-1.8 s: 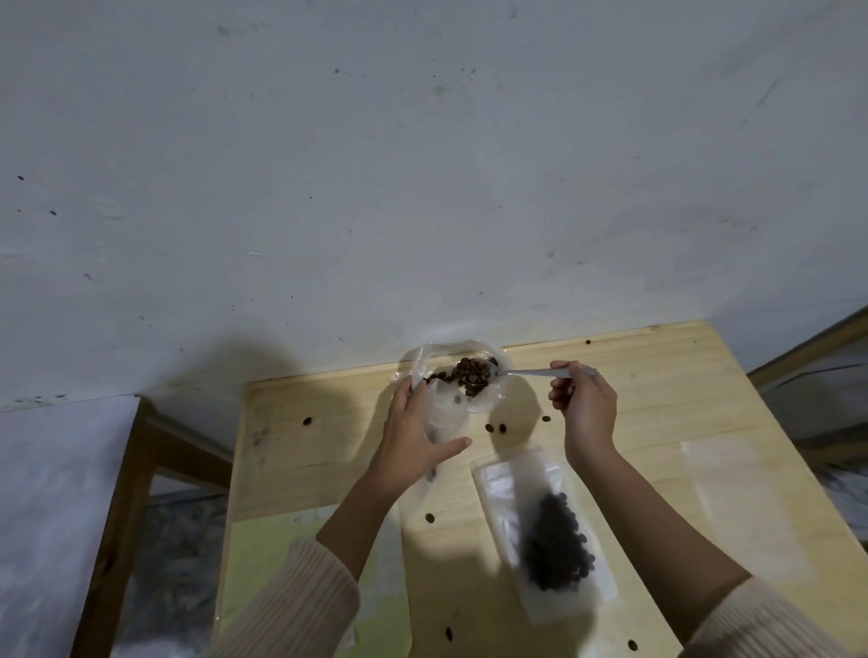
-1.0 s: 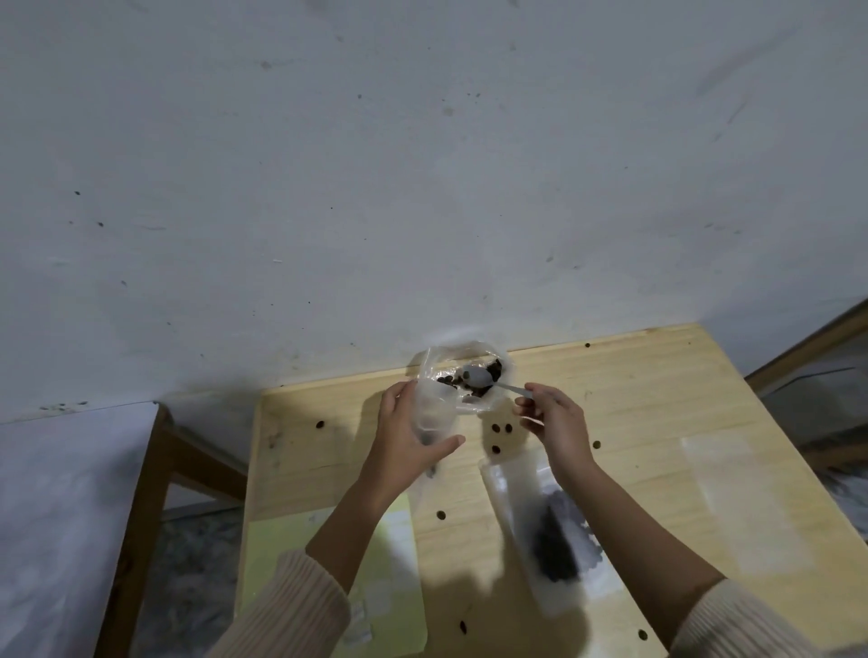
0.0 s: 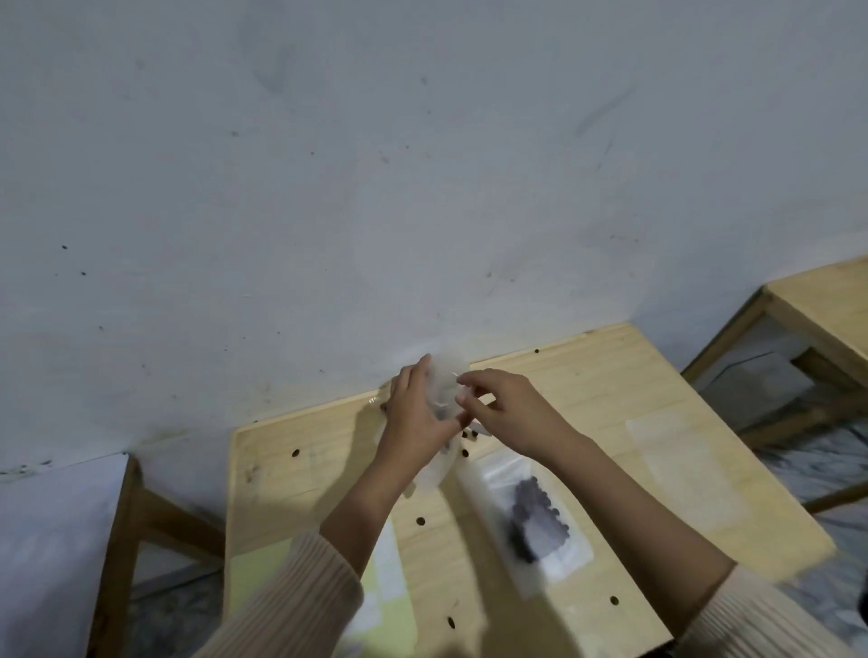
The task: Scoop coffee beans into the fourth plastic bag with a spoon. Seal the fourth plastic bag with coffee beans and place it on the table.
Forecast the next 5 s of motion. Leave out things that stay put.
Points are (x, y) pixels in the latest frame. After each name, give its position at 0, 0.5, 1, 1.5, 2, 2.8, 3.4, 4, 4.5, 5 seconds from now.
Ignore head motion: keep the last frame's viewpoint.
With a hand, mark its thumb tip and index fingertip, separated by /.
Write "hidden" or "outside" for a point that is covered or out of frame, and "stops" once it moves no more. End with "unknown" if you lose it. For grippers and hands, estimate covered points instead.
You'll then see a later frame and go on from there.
translucent zip bag with coffee beans: (438, 423) (446, 411) (453, 392) (463, 417) (475, 411) (485, 443) (535, 507) (522, 512) stops
left hand: (472, 408)/(428, 355) (443, 353)/(428, 326) (432, 346)/(432, 336) (463, 379)/(460, 363) (462, 381)/(471, 367) (473, 397)/(473, 378) (498, 455)/(501, 437) (475, 470)/(469, 455) (596, 388)/(595, 379) (682, 464)/(644, 432)
right hand: (458, 390)/(452, 376) (490, 351)/(480, 343) (482, 356)/(492, 354) (481, 378)/(483, 375) (487, 380)/(484, 384) (506, 398)/(505, 386) (531, 449)/(536, 441) (507, 457)/(504, 439) (635, 399)/(630, 394) (706, 461)/(701, 443)

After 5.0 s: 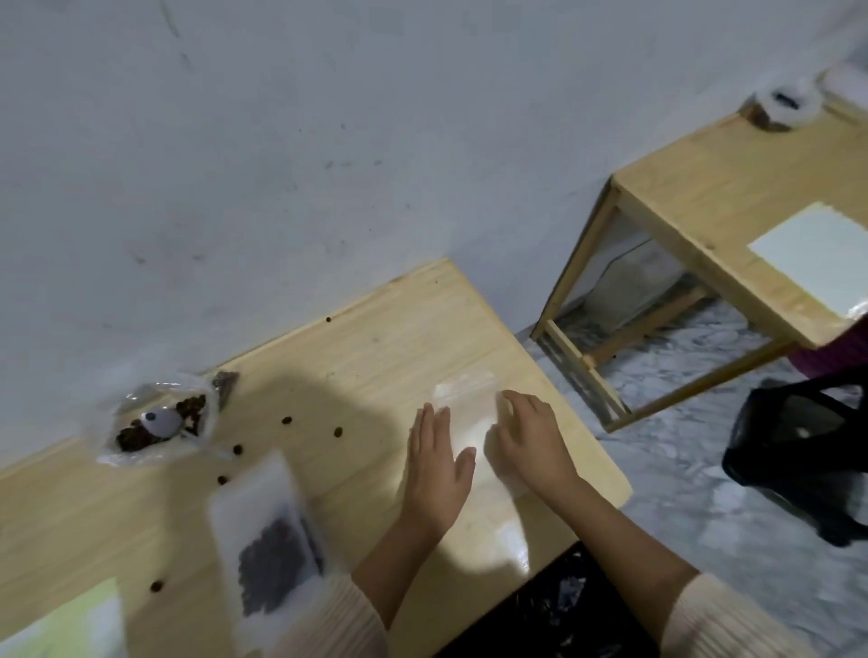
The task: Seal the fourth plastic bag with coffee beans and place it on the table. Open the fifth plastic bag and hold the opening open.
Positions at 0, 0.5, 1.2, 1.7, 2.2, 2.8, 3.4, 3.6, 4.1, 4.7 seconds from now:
translucent zip bag: (481, 461) (428, 425) outside outside outside (10, 465) outside outside outside (39, 493)
left hand: (469, 442)/(442, 404) (421, 411)/(372, 372) outside outside outside (32, 445)/(40, 419) (10, 464)/outside (61, 543)/outside (86, 504)/outside (111, 503)/(59, 413)
right hand: (503, 428)/(504, 403) (449, 381)/(458, 354) outside outside outside (38, 408)/(56, 435) (56, 419)/(91, 432) (49, 437)/(73, 450) (43, 427)/(35, 434) (51, 507)/(116, 446)

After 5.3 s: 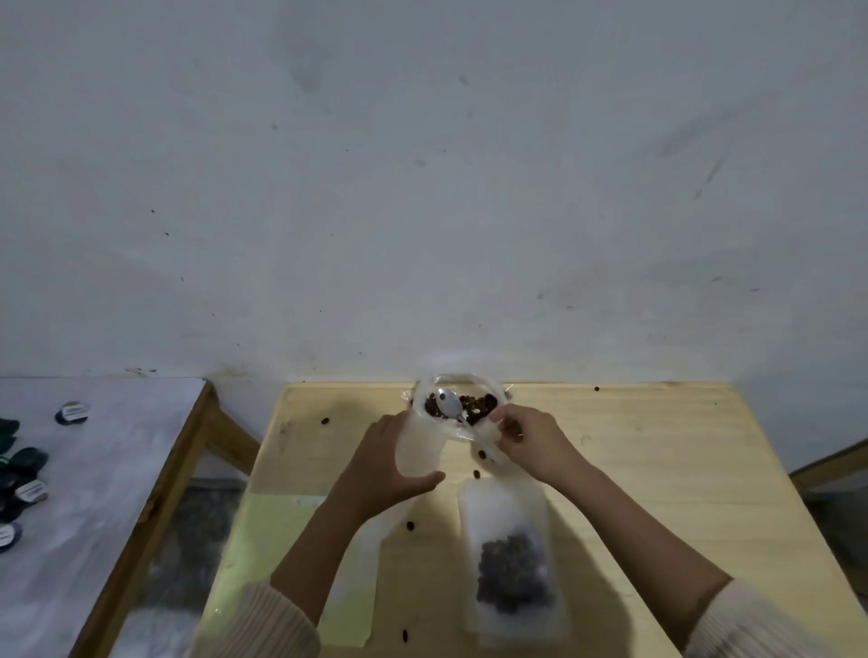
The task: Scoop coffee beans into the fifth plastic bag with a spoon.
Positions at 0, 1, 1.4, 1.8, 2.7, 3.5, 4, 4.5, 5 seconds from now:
metal spoon: (473, 429) (440, 378) (469, 389) (462, 417) (486, 400) (470, 424) (486, 405) (494, 402) (499, 395)
translucent zip bag: (419, 448) (402, 437) (420, 435) (419, 460) (421, 457) (421, 478) (420, 462) (424, 467) (423, 476)
left hand: (448, 474)/(416, 408) (435, 425)/(414, 382) (452, 449)/(434, 392) (451, 467)/(440, 412) (461, 455)/(427, 404) (462, 461)/(434, 410) (462, 448)/(426, 403) (467, 454)/(432, 407) (470, 467)/(442, 411)
right hand: (505, 440)/(488, 424) (483, 391)/(472, 381) (508, 405)/(499, 396) (507, 432)/(488, 424) (551, 397)/(532, 400) (522, 436)/(507, 431) (553, 407)/(536, 406) (529, 412)/(513, 404) (523, 413)/(520, 400)

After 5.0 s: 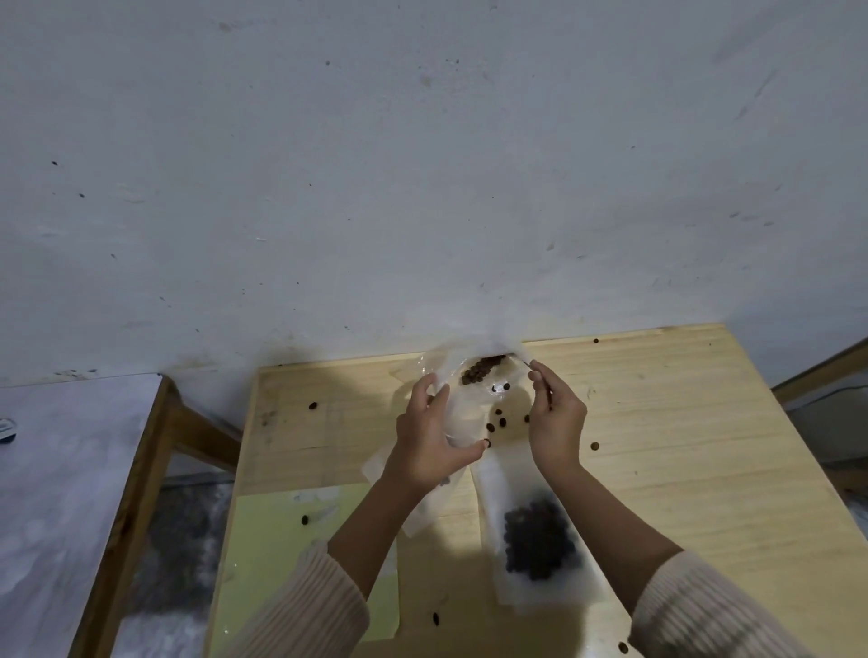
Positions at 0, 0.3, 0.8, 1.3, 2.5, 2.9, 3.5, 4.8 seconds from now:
metal spoon: (521, 361) (526, 371) (525, 393) (525, 379) (505, 383) (519, 376) (501, 365) (501, 394)
left hand: (488, 440)/(448, 383) (493, 433)/(453, 378) (488, 421)/(448, 373) (473, 403)/(422, 368) (485, 417)/(429, 372) (482, 423)/(431, 374) (474, 414)/(424, 369) (493, 426)/(459, 373)
right hand: (537, 376)/(530, 362) (561, 380)/(544, 377) (571, 403)/(557, 399) (570, 393)/(557, 385) (560, 371)/(544, 376) (545, 382)/(531, 376) (518, 377)/(507, 365) (537, 401)/(523, 398)

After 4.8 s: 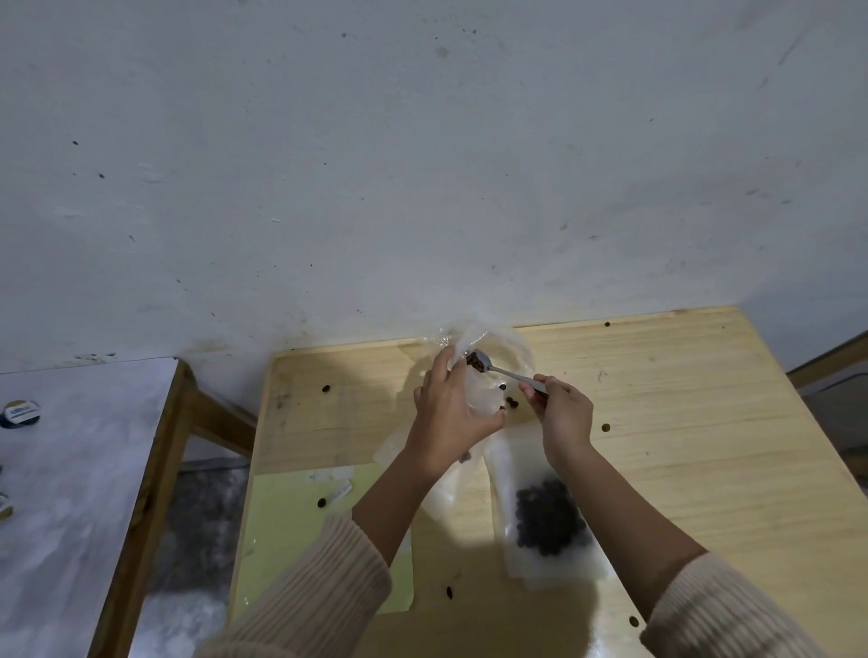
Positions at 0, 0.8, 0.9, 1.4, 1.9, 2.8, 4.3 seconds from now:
metal spoon: (513, 376) (533, 372) (529, 376) (554, 385) (532, 372) (516, 347) (508, 362)
translucent zip bag: (453, 441) (454, 434) (456, 435) (439, 431) (435, 424) (433, 427) (428, 433)
left hand: (506, 406)/(471, 354) (504, 399)/(454, 352) (506, 400)/(457, 352) (485, 397)/(435, 353) (480, 388)/(430, 345) (478, 385)/(433, 343) (478, 399)/(432, 349)
right hand: (548, 383)/(535, 379) (585, 366)/(571, 366) (578, 360)/(562, 366) (609, 372)/(589, 378) (584, 356)/(565, 365) (544, 353)/(528, 348) (569, 356)/(551, 361)

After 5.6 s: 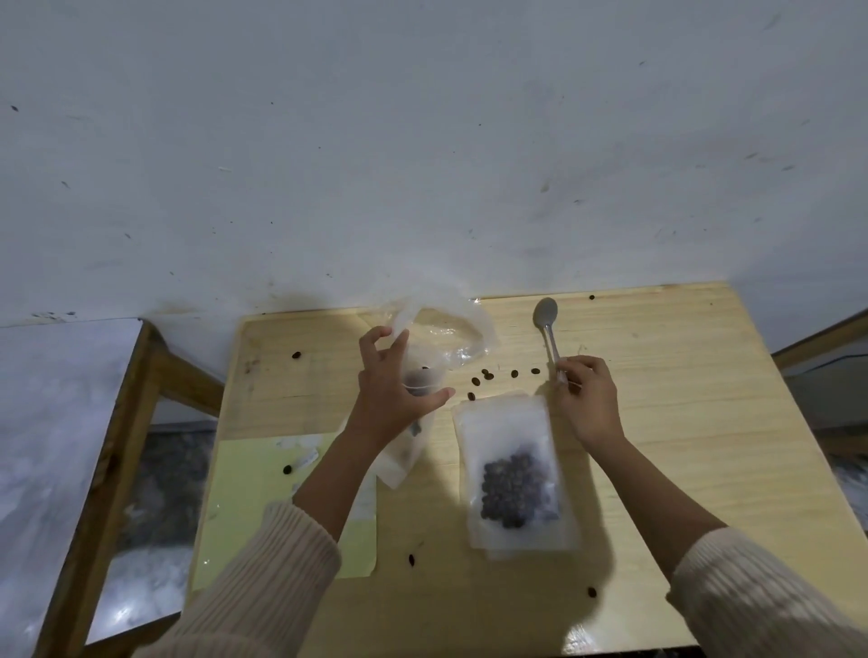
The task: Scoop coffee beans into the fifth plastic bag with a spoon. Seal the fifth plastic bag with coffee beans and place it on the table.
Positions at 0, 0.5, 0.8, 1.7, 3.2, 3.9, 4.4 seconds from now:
translucent zip bag: (407, 414) (398, 420) (397, 418) (416, 371) (540, 338) (243, 427) (168, 474)
left hand: (456, 393)/(413, 333) (448, 400)/(407, 340) (439, 398)/(402, 339) (381, 328)/(383, 303) (517, 264)/(522, 237) (173, 364)/(179, 333) (116, 421)/(127, 404)
right hand: (559, 380)/(554, 367) (505, 360)/(491, 349) (425, 374)/(422, 386) (454, 320)/(443, 319) (588, 280)/(585, 267) (272, 350)/(272, 342) (306, 430)/(305, 434)

